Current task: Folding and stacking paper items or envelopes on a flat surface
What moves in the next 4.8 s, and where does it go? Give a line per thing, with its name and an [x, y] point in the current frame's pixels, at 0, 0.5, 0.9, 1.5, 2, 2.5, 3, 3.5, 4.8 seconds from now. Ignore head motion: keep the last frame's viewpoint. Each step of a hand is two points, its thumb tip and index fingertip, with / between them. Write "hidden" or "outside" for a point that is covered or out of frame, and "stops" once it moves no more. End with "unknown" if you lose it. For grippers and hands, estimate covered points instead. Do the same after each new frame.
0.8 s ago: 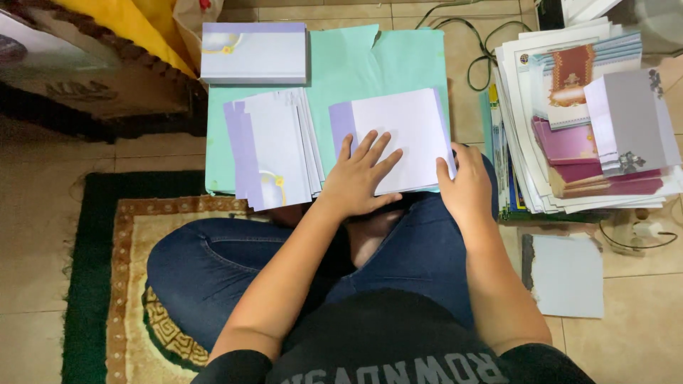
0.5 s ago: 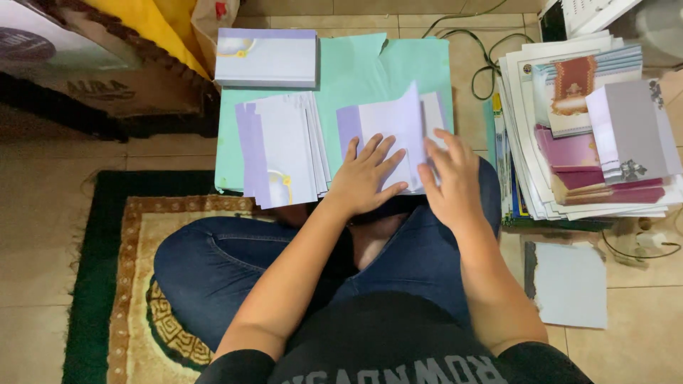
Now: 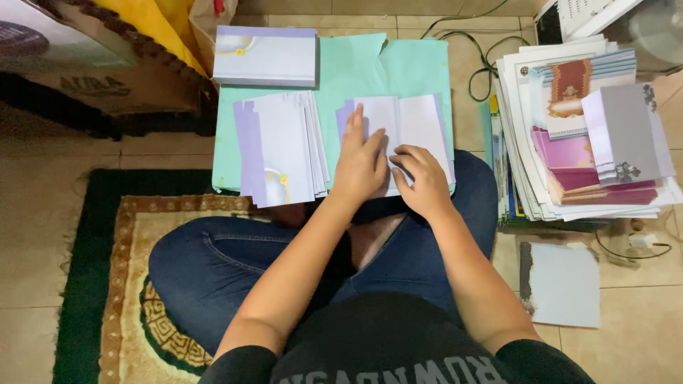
white and lavender paper card: [376, 144] [373, 150] [373, 150] [376, 147] [374, 149] [373, 148] [371, 147] [372, 147] [372, 162]
left hand: [382, 149]/[382, 131] [388, 141]/[388, 115] [384, 130]/[381, 103] [389, 122]/[386, 94] [387, 129]/[383, 103] [390, 125]/[388, 101] [387, 132]/[384, 105] [386, 130]/[377, 103] [378, 214]/[393, 189]
right hand: [393, 169]/[389, 158] [404, 150]/[392, 120] [408, 178]/[395, 148] [407, 173]/[401, 144] [403, 161]/[393, 134] [398, 128]/[394, 101] [399, 137]/[393, 108] [408, 168]/[392, 139] [413, 135]/[399, 116]

